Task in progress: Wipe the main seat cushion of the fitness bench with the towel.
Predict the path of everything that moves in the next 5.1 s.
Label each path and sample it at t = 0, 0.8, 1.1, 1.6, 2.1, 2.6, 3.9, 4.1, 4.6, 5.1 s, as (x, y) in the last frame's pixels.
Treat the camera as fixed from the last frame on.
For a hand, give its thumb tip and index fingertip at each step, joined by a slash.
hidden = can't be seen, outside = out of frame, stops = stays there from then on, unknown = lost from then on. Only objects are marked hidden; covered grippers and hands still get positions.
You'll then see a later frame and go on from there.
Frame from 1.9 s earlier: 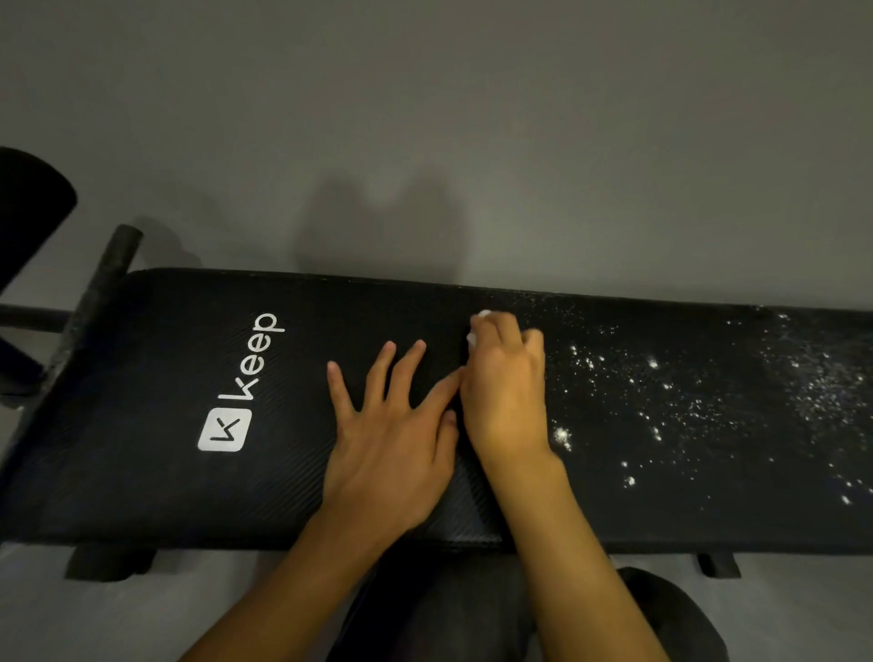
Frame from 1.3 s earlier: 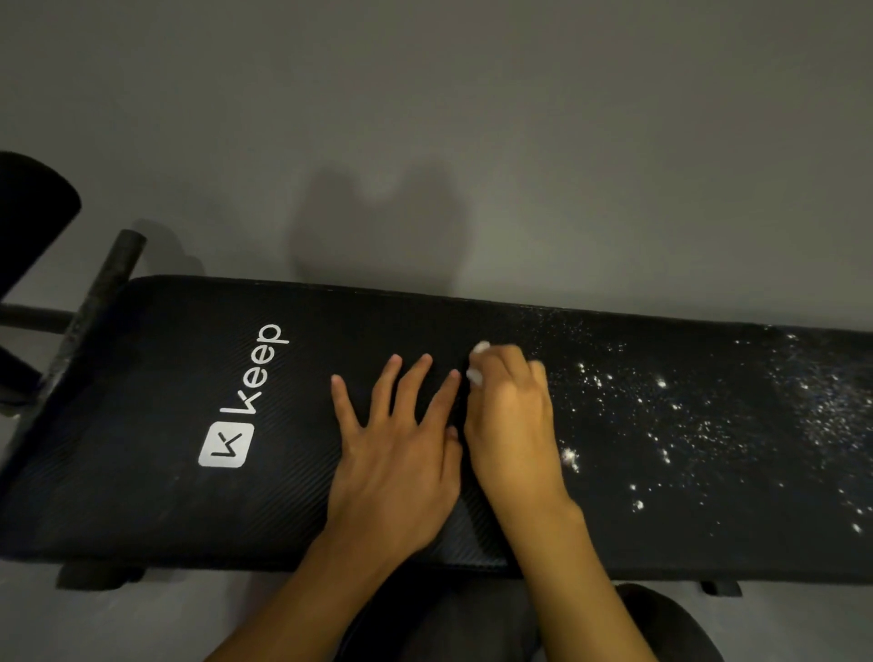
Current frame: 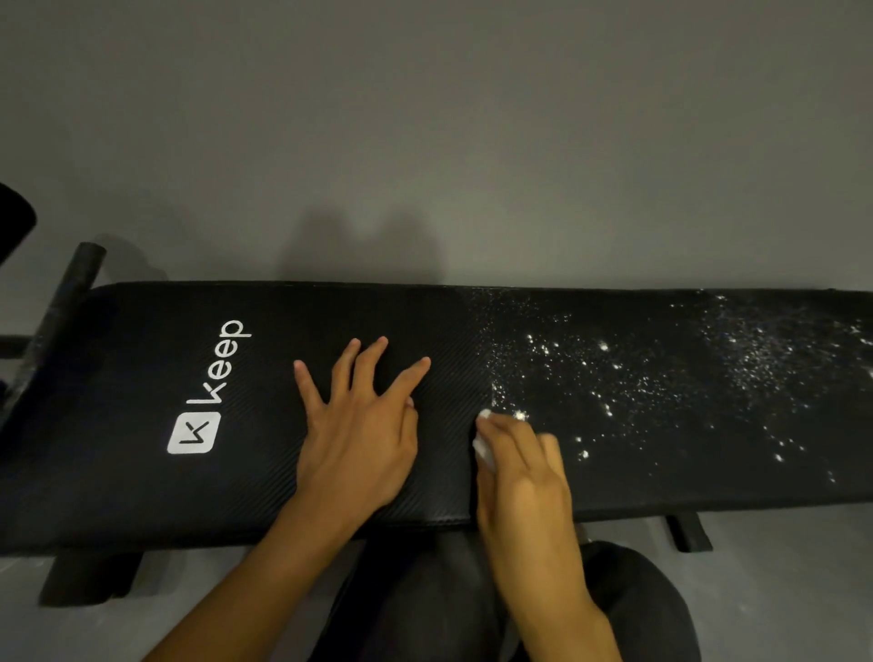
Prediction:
small white towel: (484, 444) (501, 406) (497, 403) (487, 382) (471, 388) (468, 374) (470, 434) (514, 434) (509, 395) (499, 343)
left hand: (408, 400)/(421, 357) (446, 401)/(453, 354) (445, 401)/(453, 356) (446, 403)/(452, 356) (446, 399)/(448, 353) (445, 401)/(435, 353) (435, 399)/(435, 361) (444, 399)/(452, 358) (468, 394)/(475, 346) (468, 396)/(469, 351)
right hand: (479, 456)/(480, 422) (497, 418)/(498, 390) (496, 413)/(496, 385) (484, 390)/(486, 367) (471, 398)/(470, 371) (469, 384)/(468, 354) (467, 442)/(466, 410) (511, 444)/(511, 412) (508, 400)/(511, 376) (502, 348)/(504, 329)

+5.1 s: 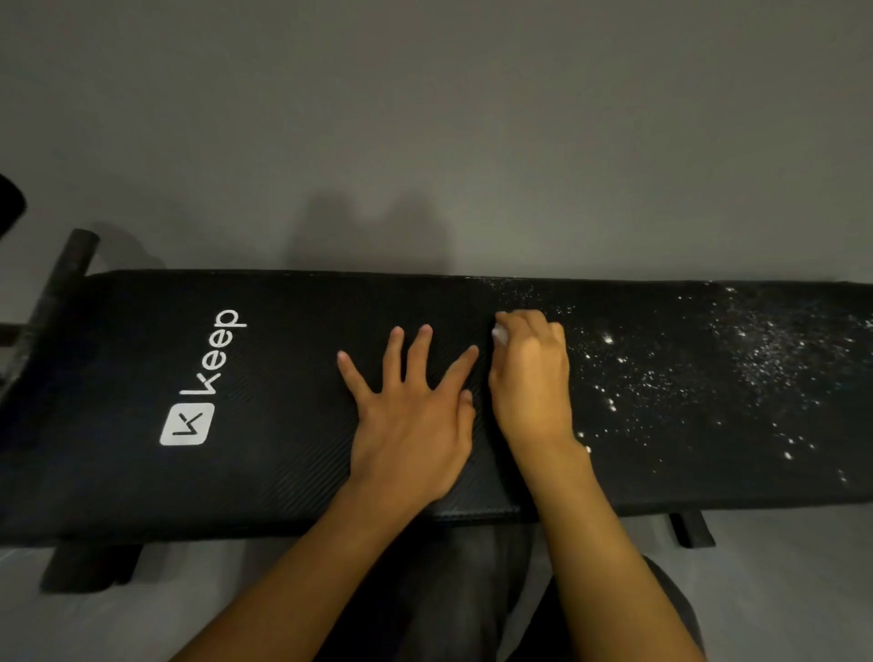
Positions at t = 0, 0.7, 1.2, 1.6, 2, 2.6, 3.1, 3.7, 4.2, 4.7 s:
small white towel: (501, 334) (490, 317) (476, 286) (500, 412) (493, 415) (501, 429) (546, 446) (573, 492) (592, 444) (485, 410)
left hand: (467, 389)/(469, 343) (465, 393)/(460, 347) (464, 392)/(437, 344) (459, 389)/(442, 343) (461, 390)/(448, 348) (452, 385)/(450, 331) (467, 402)/(475, 361) (487, 419)/(492, 375) (450, 419)/(458, 371) (443, 418)/(453, 367)
right hand: (503, 340)/(506, 320) (495, 325)/(494, 301) (479, 283)/(475, 278) (493, 419)/(490, 386) (493, 423)/(489, 390) (497, 436)/(492, 403) (541, 457)/(543, 422) (564, 498)/(565, 460) (585, 452)/(589, 420) (486, 417)/(481, 387)

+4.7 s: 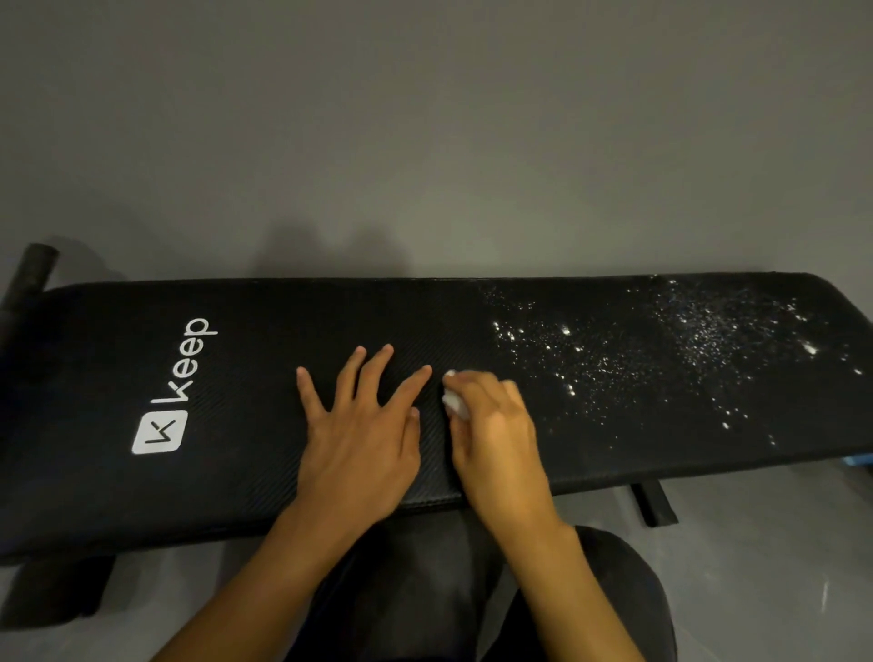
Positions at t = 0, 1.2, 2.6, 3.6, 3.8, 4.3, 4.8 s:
small white towel: (454, 401) (499, 328) (497, 372) (486, 297) (479, 298) (493, 387) (538, 436)
left hand: (415, 410)/(423, 363) (474, 366)/(471, 319) (472, 367)/(466, 323) (469, 368)/(458, 323) (468, 366)/(458, 322) (466, 361)/(460, 320) (471, 362)/(473, 323)
right hand: (455, 408)/(450, 380) (502, 331)/(502, 313) (498, 381)/(495, 354) (486, 295)/(480, 283) (477, 298)/(472, 285) (492, 395)/(487, 366) (537, 445)/(532, 408)

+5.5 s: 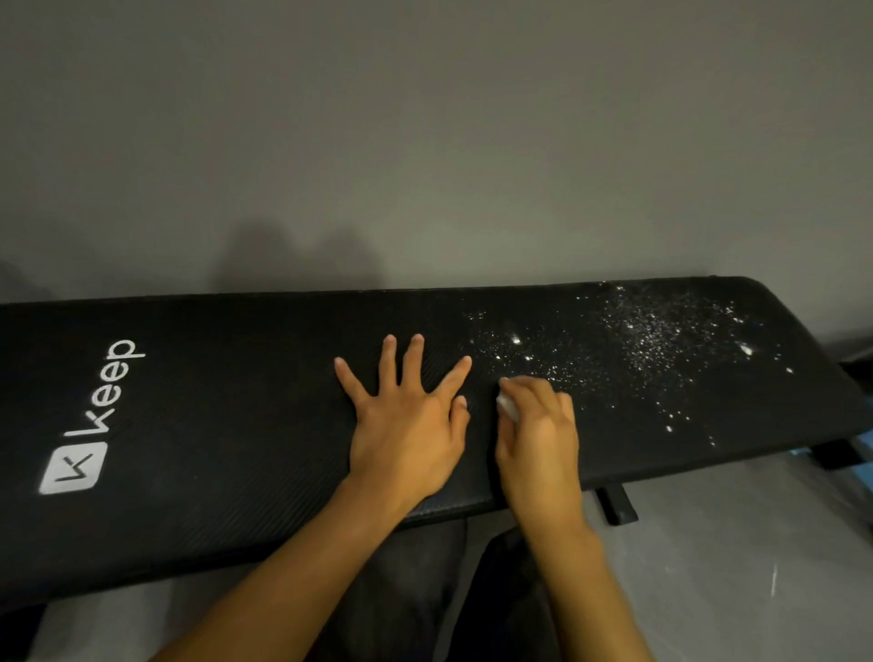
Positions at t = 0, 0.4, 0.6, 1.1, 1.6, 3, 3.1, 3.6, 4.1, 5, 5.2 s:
small white towel: (507, 405) (494, 391) (480, 429) (484, 405) (466, 349) (473, 375) (464, 354) (463, 340) (471, 340) (470, 321) (477, 375)
left hand: (460, 394)/(465, 347) (459, 395)/(462, 347) (460, 396)/(464, 351) (455, 395)/(452, 351) (451, 396)/(440, 350) (446, 396)/(440, 360) (446, 397)/(442, 361) (459, 384)/(453, 347) stops
right hand: (506, 413)/(502, 385) (492, 394)/(489, 372) (477, 431)/(470, 405) (478, 407)/(471, 383) (467, 347)/(466, 331) (471, 385)/(469, 355) (469, 373)/(468, 341) (469, 369)/(469, 325) (479, 354)/(477, 327) (474, 323)/(472, 311) (479, 375)/(472, 359)

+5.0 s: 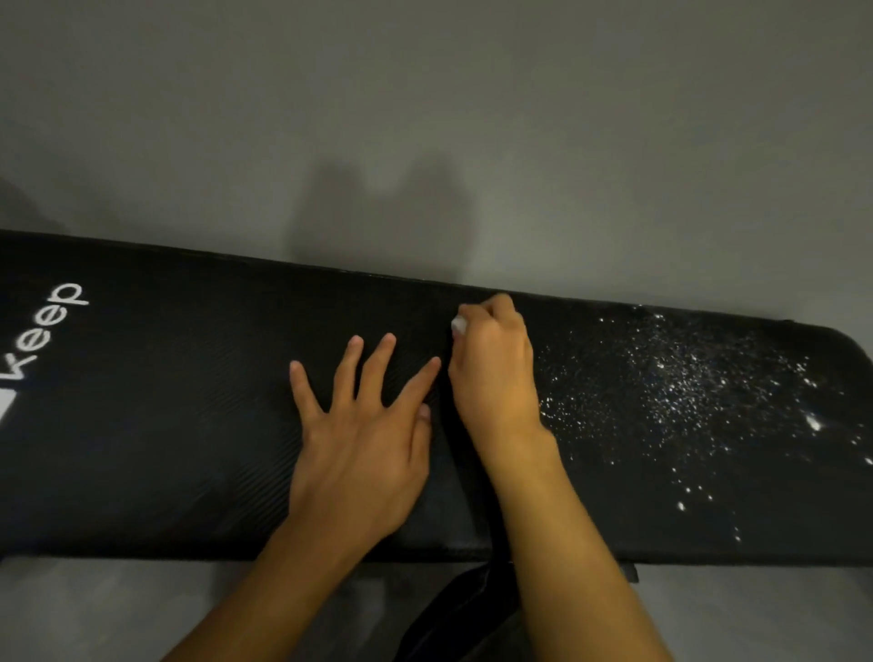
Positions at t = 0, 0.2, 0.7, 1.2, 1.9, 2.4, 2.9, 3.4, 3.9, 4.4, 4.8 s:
small white towel: (460, 326) (448, 393) (476, 531) (506, 467) (503, 429) (473, 389) (473, 405) (482, 410) (482, 411) (483, 398) (481, 364)
left hand: (422, 410)/(428, 361) (421, 405)/(428, 357) (425, 406)/(437, 364) (447, 412)/(453, 363) (444, 415)/(449, 369) (441, 416)/(448, 366) (439, 418)/(446, 370) (441, 415)/(447, 363) (444, 414)/(448, 361) stops
right hand: (463, 329)/(465, 314) (448, 394)/(447, 372) (475, 525)/(471, 485) (508, 473)/(505, 438) (499, 432)/(502, 401) (473, 396)/(477, 368) (470, 408)/(474, 377) (481, 416)/(487, 383) (480, 415)/(483, 381) (478, 401)/(478, 368) (479, 362)/(475, 343)

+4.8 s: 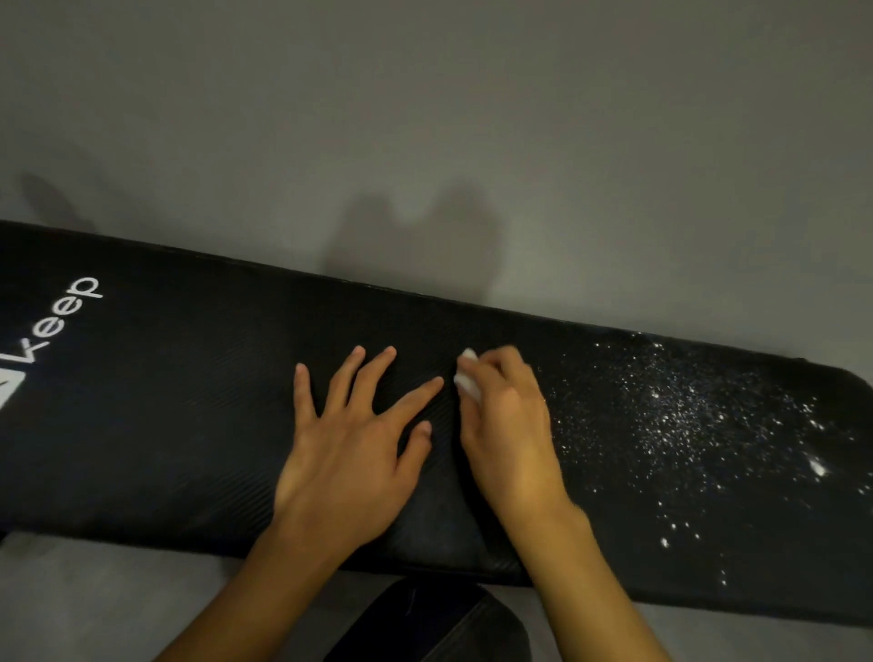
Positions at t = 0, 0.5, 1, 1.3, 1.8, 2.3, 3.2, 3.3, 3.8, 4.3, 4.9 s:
small white towel: (468, 379) (464, 432) (497, 547) (500, 514) (518, 524) (527, 428) (499, 384) (499, 434) (506, 507) (514, 528) (547, 428)
left hand: (424, 420)/(435, 368) (420, 412)/(434, 361) (434, 421)/(441, 396) (462, 431)/(469, 378) (465, 439)/(467, 380) (464, 438)/(467, 381) (461, 438)/(465, 380) (463, 437)/(466, 379) (464, 437)/(465, 380) (466, 438)/(466, 379) (493, 437)/(496, 381)
right hand: (466, 377)/(464, 358) (466, 436)/(461, 400) (489, 547)/(492, 501) (496, 519)/(497, 479) (506, 527)/(510, 483) (522, 430)/(530, 401) (502, 386)/(499, 363) (501, 434)/(497, 408) (498, 508)/(497, 472) (519, 542)/(516, 497) (550, 434)/(552, 410)

